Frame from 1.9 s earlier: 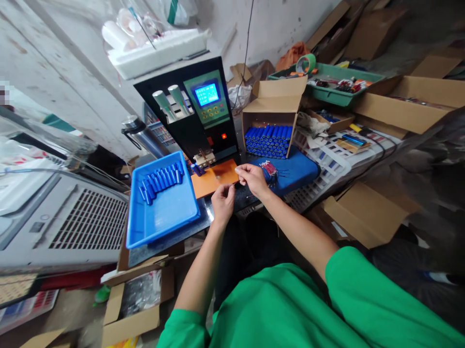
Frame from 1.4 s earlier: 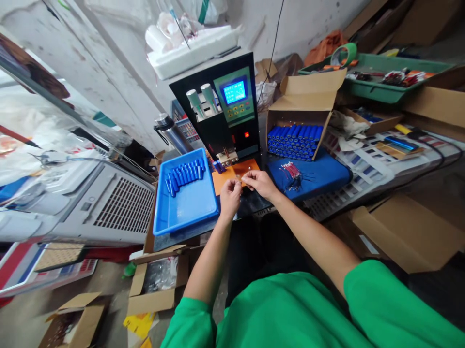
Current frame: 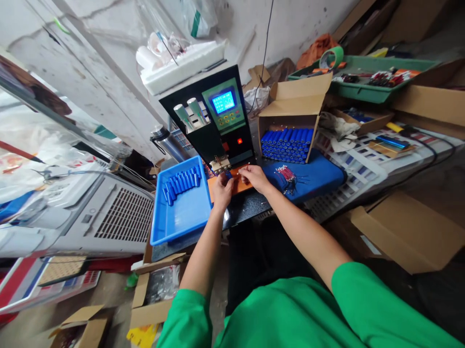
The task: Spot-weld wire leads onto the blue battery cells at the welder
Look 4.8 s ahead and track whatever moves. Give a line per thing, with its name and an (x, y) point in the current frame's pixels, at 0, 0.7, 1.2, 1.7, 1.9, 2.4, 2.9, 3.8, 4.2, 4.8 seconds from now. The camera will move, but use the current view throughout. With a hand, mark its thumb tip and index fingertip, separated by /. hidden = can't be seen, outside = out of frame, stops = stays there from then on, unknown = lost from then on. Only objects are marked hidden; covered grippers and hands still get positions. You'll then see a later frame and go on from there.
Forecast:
thin wire lead: (235, 173) (231, 174) (229, 172) (229, 173) (230, 172) (230, 173) (233, 175) (232, 183) (234, 180) (239, 176)
left hand: (233, 178)/(231, 178) (233, 178)/(231, 173) (233, 178)/(231, 174) (232, 178)/(231, 173) (233, 178)/(230, 172) (231, 178)/(231, 175) (224, 181)/(225, 178) (234, 184)/(234, 187) (231, 181)/(228, 177) (233, 184)/(229, 180)
right hand: (236, 169)/(241, 174) (228, 168)/(231, 172) (227, 169)/(229, 172) (227, 169)/(229, 172) (227, 169)/(229, 172) (230, 172)/(237, 178) (230, 171)/(239, 178) (232, 182)/(233, 183) (235, 177)/(237, 179) (237, 172)/(240, 176)

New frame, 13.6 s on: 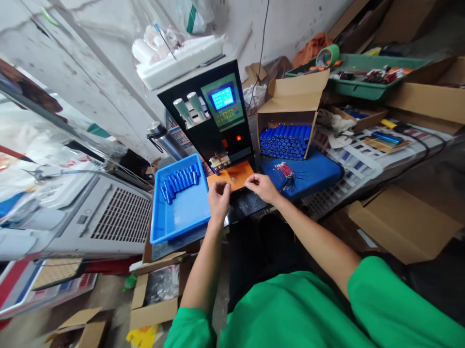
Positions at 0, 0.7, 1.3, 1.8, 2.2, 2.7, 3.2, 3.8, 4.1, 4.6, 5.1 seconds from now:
blue battery cell: (213, 169) (222, 175) (224, 175) (223, 176) (224, 175) (224, 176) (225, 175) stops
thin wire lead: (243, 186) (244, 171) (229, 169) (228, 169) (228, 169) (229, 170) (233, 170) (234, 169) (233, 172) (231, 178) (234, 173)
left hand: (229, 183)/(226, 184) (230, 174)/(230, 174) (230, 175)/(229, 170) (230, 175)/(229, 170) (230, 175)/(229, 170) (230, 175)/(229, 170) (230, 174)/(229, 172) (229, 182)/(227, 180) (232, 182)/(233, 182) (232, 180)/(232, 184) (233, 183)/(233, 174)
right hand: (245, 183)/(246, 184) (243, 170)/(244, 172) (230, 168)/(231, 170) (228, 168)/(229, 170) (228, 168)/(229, 170) (228, 168)/(229, 170) (233, 168)/(238, 177) (232, 162)/(236, 172) (230, 166)/(235, 173) (230, 179)/(233, 178) (233, 169)/(238, 173)

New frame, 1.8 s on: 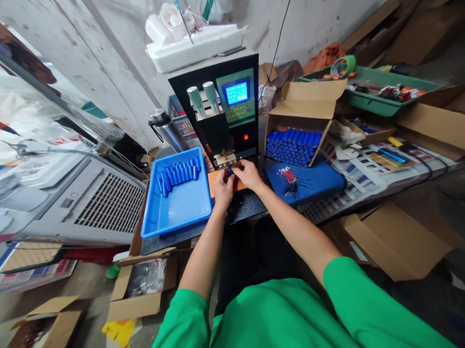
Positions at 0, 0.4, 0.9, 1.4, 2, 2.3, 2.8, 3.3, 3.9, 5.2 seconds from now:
thin wire lead: (232, 168) (232, 167) (233, 169) (237, 170) (238, 168) (238, 172) (235, 178) (238, 173) (238, 170) (236, 166)
left hand: (233, 174)/(233, 169) (234, 174)/(232, 168) (234, 174)/(232, 168) (234, 174)/(233, 171) (232, 181)/(230, 179) (235, 181)/(235, 182) (235, 179)/(235, 184) (235, 183)/(237, 174) stops
right hand: (232, 167)/(233, 169) (233, 167)/(233, 169) (232, 167)/(233, 169) (238, 167)/(241, 177) (237, 161)/(240, 172) (236, 165)/(240, 173) (233, 178)/(237, 178) (239, 169)/(242, 173) (238, 167)/(243, 173) (234, 163)/(238, 168)

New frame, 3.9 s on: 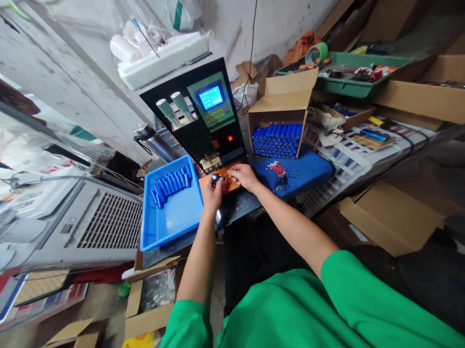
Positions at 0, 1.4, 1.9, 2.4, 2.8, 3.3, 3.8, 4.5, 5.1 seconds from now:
blue battery cell: (215, 179) (219, 176) (219, 177) (220, 177) (220, 178) (220, 178) (219, 179) (254, 133) hidden
right hand: (225, 170)/(231, 175) (221, 166)/(226, 171) (220, 168)/(224, 173) (218, 170)/(223, 172) (217, 171)/(221, 172) (219, 171)/(222, 173) (220, 175)/(221, 175) (252, 139)/(251, 130) (262, 132)/(259, 131)

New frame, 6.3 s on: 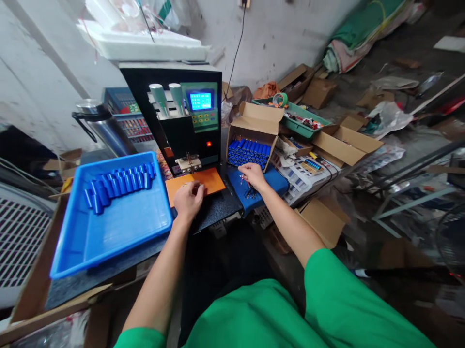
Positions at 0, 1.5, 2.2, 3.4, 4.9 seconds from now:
thin wire lead: (242, 175) (227, 204) (222, 210) (226, 226) (227, 216)
blue battery cell: hidden hidden hidden (93, 203) (153, 191)
left hand: (202, 185)/(200, 184) (223, 212)/(221, 207) (225, 211)/(224, 214) (109, 210)/(89, 202) (163, 183)/(164, 185)
right hand: (238, 167)/(240, 170) (231, 190)/(232, 193) (224, 208)/(226, 210) (223, 225)/(225, 228) (223, 218)/(223, 220)

